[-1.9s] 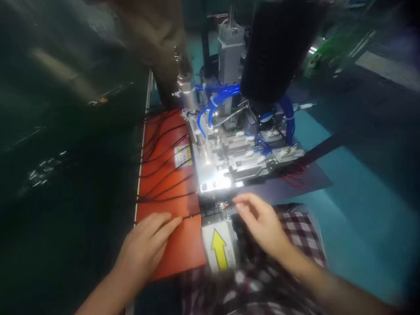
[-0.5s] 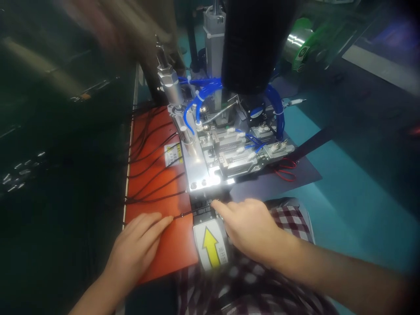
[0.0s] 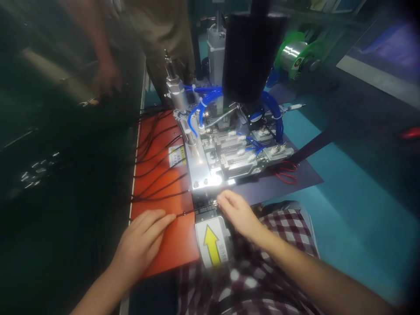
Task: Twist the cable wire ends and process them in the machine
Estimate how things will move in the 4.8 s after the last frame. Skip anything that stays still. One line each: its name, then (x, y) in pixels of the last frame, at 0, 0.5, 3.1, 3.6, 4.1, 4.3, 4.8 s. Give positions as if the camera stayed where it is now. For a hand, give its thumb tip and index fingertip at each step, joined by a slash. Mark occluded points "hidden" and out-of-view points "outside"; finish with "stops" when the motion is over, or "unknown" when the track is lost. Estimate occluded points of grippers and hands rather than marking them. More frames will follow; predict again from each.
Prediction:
black cable with stripped wire ends: (181, 214) (179, 213) (163, 195) stops
black cable with stripped wire ends: hidden hidden (88, 287) (73, 276) (99, 261) (120, 251) (124, 259)
left hand: (159, 226)/(173, 217) (169, 229)/(173, 220) outside outside/(70, 307) (171, 288)/(182, 272) (190, 248)/(199, 243) (199, 269)/(205, 272)
right hand: (218, 195)/(227, 208) (263, 245)/(271, 255) (236, 299)/(247, 306) unknown

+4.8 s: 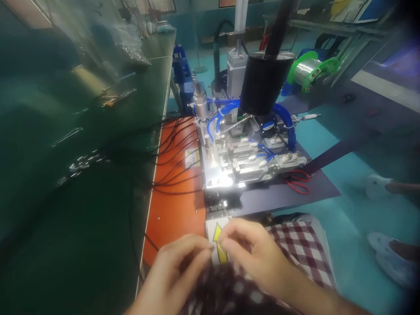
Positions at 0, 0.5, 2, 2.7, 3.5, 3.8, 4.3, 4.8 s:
black cable with stripped wire ends: (150, 240) (159, 225) (155, 231) (155, 235) (158, 227) stops
left hand: (210, 259)/(215, 264) (222, 245)/(222, 255) (221, 235)/(221, 237) (217, 238)/(219, 236) (222, 232)/(224, 227) (222, 231)/(222, 230) (222, 234)/(222, 233) (218, 230)/(216, 226)
right hand: (225, 243)/(224, 252) (228, 235)/(228, 246) (236, 240)/(225, 231) (239, 238)/(230, 235) (225, 229)/(230, 240) (232, 230)/(231, 233) (224, 230)/(225, 234) (220, 226)/(223, 233)

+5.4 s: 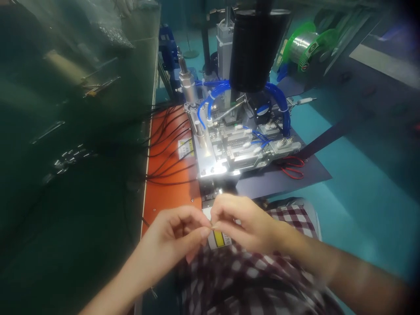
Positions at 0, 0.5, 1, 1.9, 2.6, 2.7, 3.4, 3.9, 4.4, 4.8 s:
left hand: (211, 230)/(210, 232) (213, 218)/(211, 222) (209, 214)/(208, 219) (208, 208)/(205, 220) (213, 212)/(211, 219) (214, 213)/(212, 219) (210, 216)/(211, 219) (215, 222)/(215, 222) (214, 222)/(215, 221) (212, 218)/(211, 217)
right hand: (217, 225)/(220, 231) (219, 214)/(218, 215) (211, 211)/(215, 222) (216, 213)/(215, 217) (221, 207)/(218, 213) (222, 207)/(217, 212) (222, 210)/(215, 216) (222, 214)/(222, 219) (221, 219)/(222, 225) (223, 215)/(223, 217)

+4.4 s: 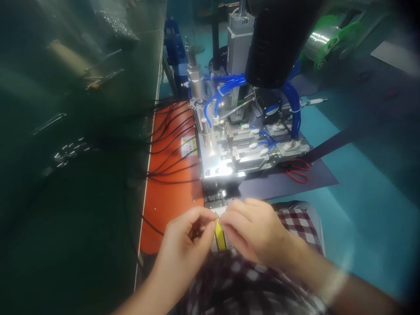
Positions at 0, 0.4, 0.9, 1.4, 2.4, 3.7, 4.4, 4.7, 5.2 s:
left hand: (218, 225)/(218, 224) (217, 221)/(215, 219) (219, 222)/(214, 223) (215, 214)/(213, 222) (221, 219)/(218, 220) (216, 216)/(214, 222) (218, 216)/(214, 224) (218, 213)/(214, 225) (221, 210)/(220, 216)
right hand: (226, 223)/(226, 229) (227, 219)/(228, 220) (220, 217)/(222, 221) (224, 212)/(222, 215) (220, 216)/(222, 219) (224, 215)/(225, 218) (223, 217)/(226, 226) (222, 210)/(224, 219) (224, 206)/(225, 216)

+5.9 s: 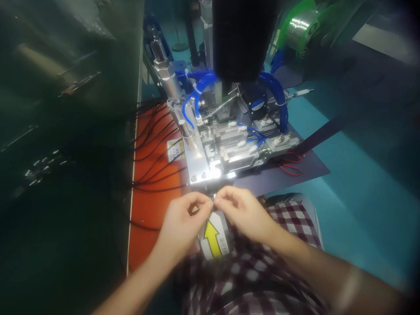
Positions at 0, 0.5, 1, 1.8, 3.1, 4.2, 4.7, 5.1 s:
black cable with stripped wire ends: (143, 227) (145, 222) (148, 219) (148, 219) (148, 212) (150, 206) stops
left hand: (216, 203)/(214, 211) (215, 198)/(213, 203) (216, 198)/(213, 205) (218, 198)/(214, 205) (198, 207)/(208, 201) (194, 207)/(212, 199) stops
right hand: (216, 201)/(216, 208) (221, 191)/(221, 202) (214, 197)/(216, 199) (218, 195)/(224, 209) (219, 192)/(223, 204) (217, 191)/(223, 203) (218, 189)/(223, 202) (220, 196)/(223, 201)

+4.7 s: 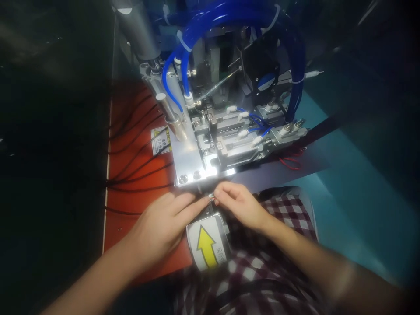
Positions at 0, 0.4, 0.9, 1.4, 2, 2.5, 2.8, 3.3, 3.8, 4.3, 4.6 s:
right hand: (214, 190)/(220, 205) (217, 199)/(220, 204) stops

